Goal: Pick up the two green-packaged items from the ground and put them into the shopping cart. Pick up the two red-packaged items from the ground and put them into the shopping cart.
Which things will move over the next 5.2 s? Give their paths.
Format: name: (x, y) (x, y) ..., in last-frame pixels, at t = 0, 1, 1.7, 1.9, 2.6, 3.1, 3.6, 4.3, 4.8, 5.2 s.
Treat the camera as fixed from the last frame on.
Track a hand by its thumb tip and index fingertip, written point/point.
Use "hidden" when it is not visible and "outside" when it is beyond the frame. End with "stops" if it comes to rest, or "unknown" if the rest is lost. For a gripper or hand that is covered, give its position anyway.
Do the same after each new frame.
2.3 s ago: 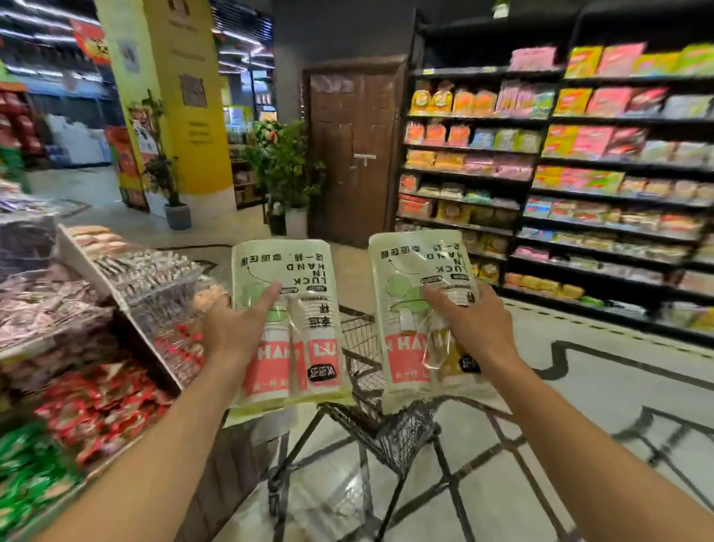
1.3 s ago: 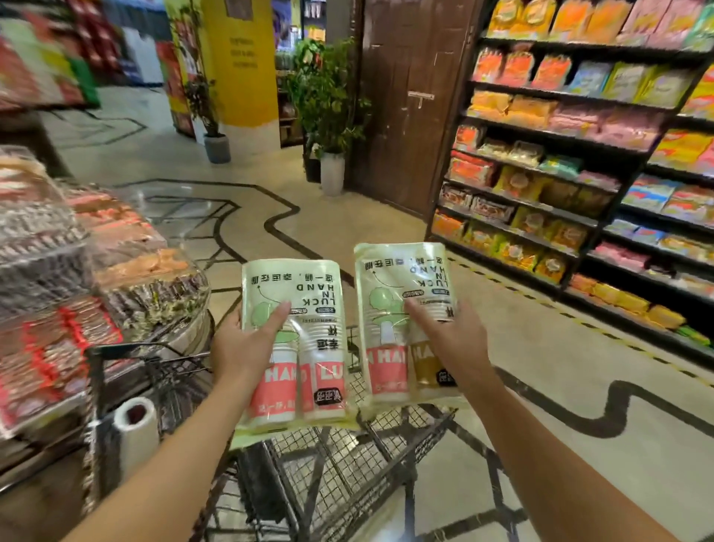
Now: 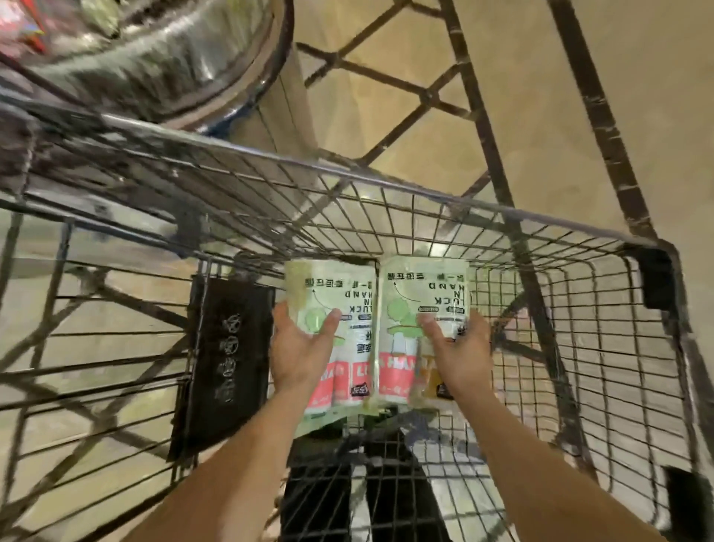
green pack of paper cups: (331, 338) (300, 370) hidden hidden hidden hidden hidden hidden hidden hidden
green pack of paper cups: (422, 331) (397, 385) hidden hidden hidden hidden hidden hidden hidden hidden
left hand: (336, 310)/(292, 303) (173, 292)/(113, 224) unknown
right hand: (421, 312)/(471, 306) (320, 261)/(346, 200) unknown

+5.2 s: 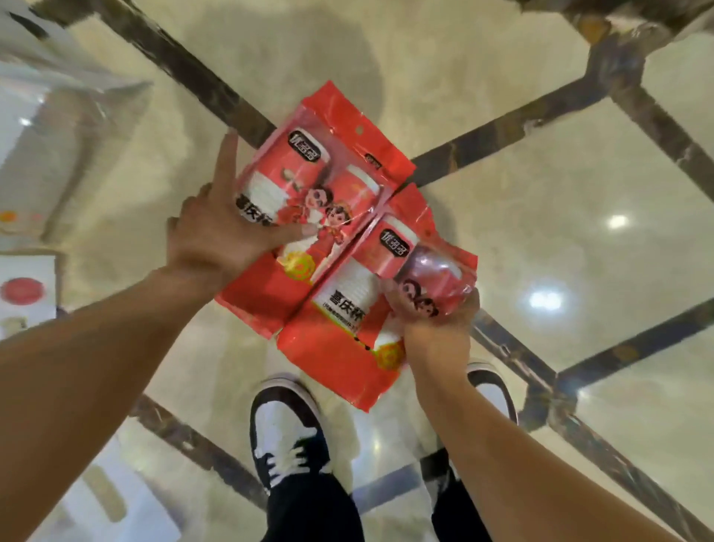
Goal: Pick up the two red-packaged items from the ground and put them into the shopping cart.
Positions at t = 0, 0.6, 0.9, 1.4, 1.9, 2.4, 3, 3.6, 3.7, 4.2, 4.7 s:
red pack of paper cups: (307, 207) outside hidden hidden hidden hidden hidden hidden hidden hidden hidden
red pack of paper cups: (377, 300) outside hidden hidden hidden hidden hidden hidden hidden hidden hidden
left hand: (323, 229)/(233, 130) outside unknown
right hand: (381, 287)/(444, 280) outside unknown

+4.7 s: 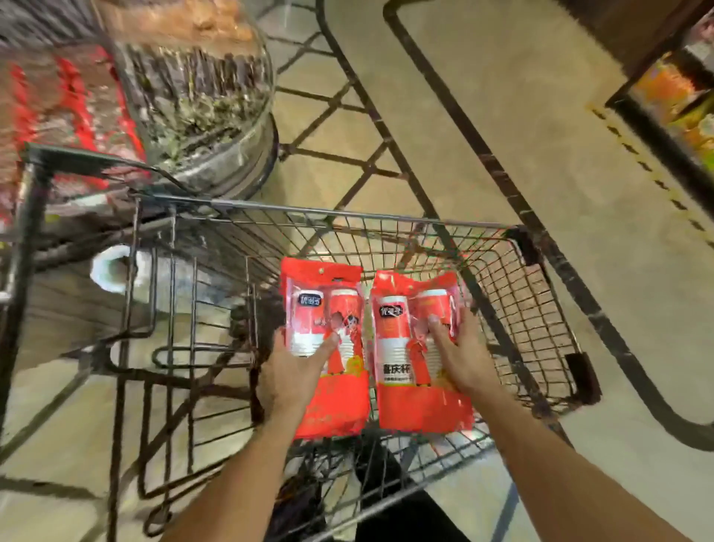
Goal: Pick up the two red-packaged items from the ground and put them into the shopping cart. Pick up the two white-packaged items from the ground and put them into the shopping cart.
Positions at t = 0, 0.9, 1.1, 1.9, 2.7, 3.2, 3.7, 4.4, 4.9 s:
red pack of paper cups: (326, 346) (335, 382) (329, 386) stops
red pack of paper cups: (419, 351) (395, 371) (398, 382) stops
left hand: (342, 330)/(288, 331) (339, 352)/(299, 348) (323, 326)/(286, 295) unknown
right hand: (432, 318)/(448, 306) (398, 331)/(419, 308) (364, 313)/(374, 278) unknown

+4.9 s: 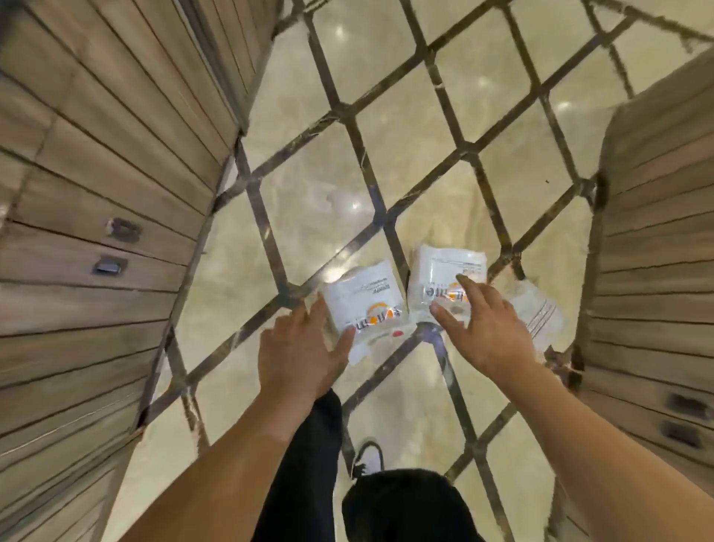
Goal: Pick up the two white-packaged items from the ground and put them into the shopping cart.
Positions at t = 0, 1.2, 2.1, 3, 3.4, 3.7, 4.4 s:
white pack of plastic bowls: (366, 306) (365, 288) hidden hidden hidden hidden hidden
left hand: (351, 324)/(320, 295) (339, 282)/(330, 284) unknown
right hand: (433, 302)/(459, 272) (386, 263)/(392, 257) unknown

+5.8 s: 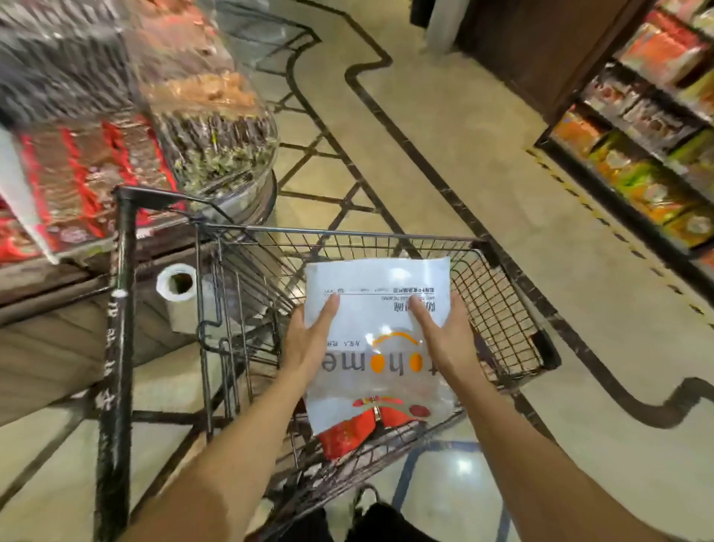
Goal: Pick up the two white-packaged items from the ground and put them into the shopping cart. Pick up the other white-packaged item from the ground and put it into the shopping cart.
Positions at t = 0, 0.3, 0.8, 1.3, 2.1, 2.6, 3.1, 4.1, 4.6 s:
left hand: (335, 297)/(326, 304) (336, 328)/(330, 341) (336, 335)/(323, 350) (335, 310)/(299, 302) unknown
right hand: (413, 295)/(426, 290) (396, 313)/(406, 307) (385, 318)/(399, 310) (381, 292)/(395, 266) unknown

